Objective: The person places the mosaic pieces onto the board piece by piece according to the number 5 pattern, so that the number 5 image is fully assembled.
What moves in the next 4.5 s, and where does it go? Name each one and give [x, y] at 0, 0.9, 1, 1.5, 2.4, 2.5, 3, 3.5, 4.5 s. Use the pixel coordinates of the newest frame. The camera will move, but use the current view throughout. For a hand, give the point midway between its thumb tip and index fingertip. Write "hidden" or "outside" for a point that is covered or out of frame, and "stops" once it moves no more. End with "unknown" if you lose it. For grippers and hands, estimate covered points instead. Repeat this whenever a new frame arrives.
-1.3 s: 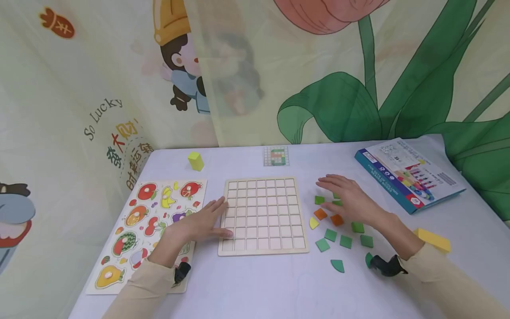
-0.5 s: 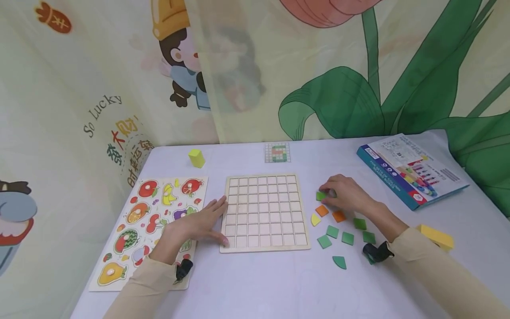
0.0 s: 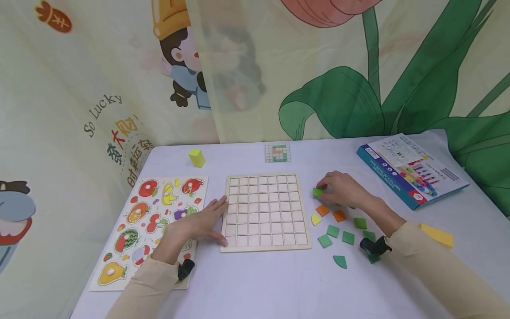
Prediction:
light green square tile: [318, 192] [284, 187] stops
light green square tile: hidden [340, 190] [340, 190] [340, 190] [340, 190] [340, 190] [341, 190] [331, 185] [273, 188]
right hand: [317, 194] [282, 188] [282, 188] [282, 188] [339, 189] [340, 191] [338, 191] [329, 186] [271, 189]

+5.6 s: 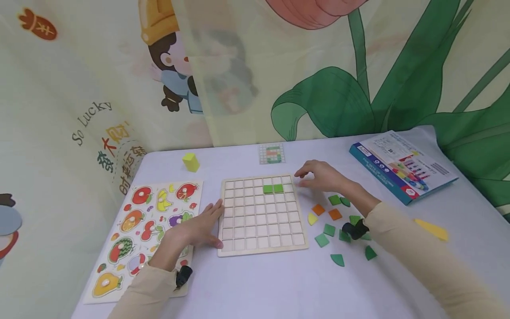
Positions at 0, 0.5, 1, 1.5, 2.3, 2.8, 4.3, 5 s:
light green square tile: [335, 199] [335, 199] [335, 199] [316, 191] [257, 190] stops
right hand: [296, 181] [325, 195] [334, 201] [315, 193] [255, 192] [257, 192] [343, 197] [344, 201]

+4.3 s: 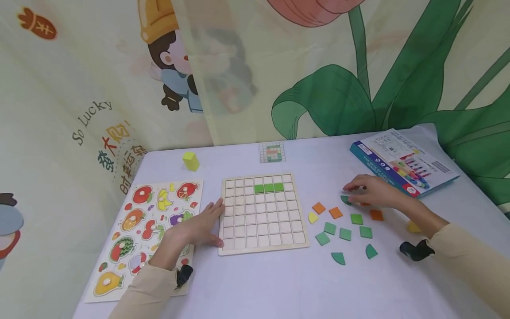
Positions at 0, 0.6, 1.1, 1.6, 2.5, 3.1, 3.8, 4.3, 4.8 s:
dark green quarter-circle tile: [346, 199] [346, 199] [344, 199] [318, 188] [249, 190] stops
right hand: [344, 196] [345, 200] [342, 202] [317, 189] [247, 191] [247, 192] [310, 189] [358, 201] [360, 203]

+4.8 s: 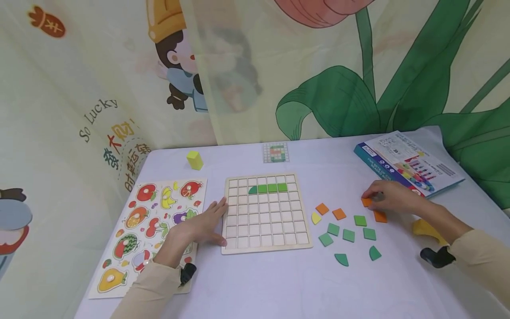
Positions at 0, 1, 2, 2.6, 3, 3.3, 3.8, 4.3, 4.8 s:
orange square tile: [367, 202] [286, 193] [253, 198] stops
orange square tile: [380, 216] [380, 216] [380, 216] [380, 216] [380, 216] [380, 216] [380, 216] [376, 213] [313, 196]
right hand: [363, 204] [285, 196] [249, 201] [256, 197] [306, 194] [355, 200] [378, 220] [375, 215] [311, 198]

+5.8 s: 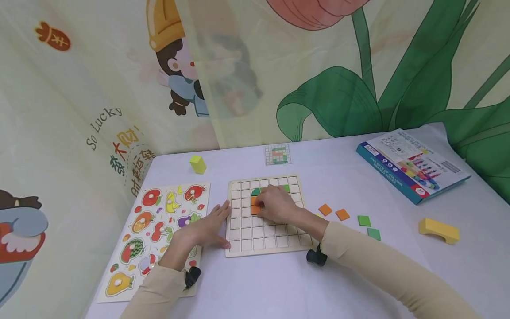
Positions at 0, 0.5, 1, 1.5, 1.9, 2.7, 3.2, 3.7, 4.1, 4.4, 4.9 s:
orange square tile: [325, 209] [325, 209] [325, 209] [325, 209] [324, 210] [296, 203] [268, 209] stops
right hand: [256, 212] [256, 212] [275, 205] [320, 207] [325, 211] [296, 204] [269, 210] [267, 210] [286, 200] [322, 202] [339, 213]

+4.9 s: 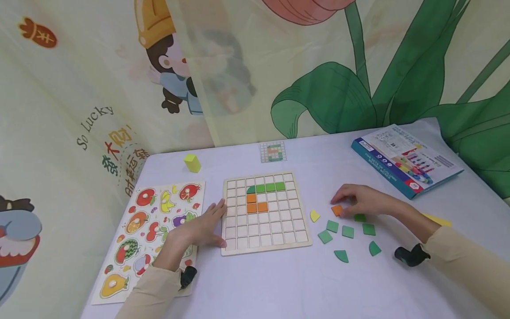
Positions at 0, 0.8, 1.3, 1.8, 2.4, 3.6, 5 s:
orange square tile: [337, 210] [334, 207] [286, 203] [272, 206] stops
yellow quarter-circle tile: [314, 215] [314, 215] [314, 215] [314, 215] [314, 215] [316, 211] [282, 205]
right hand: [334, 210] [331, 209] [285, 204] [271, 207] [283, 206] [312, 215] [280, 207]

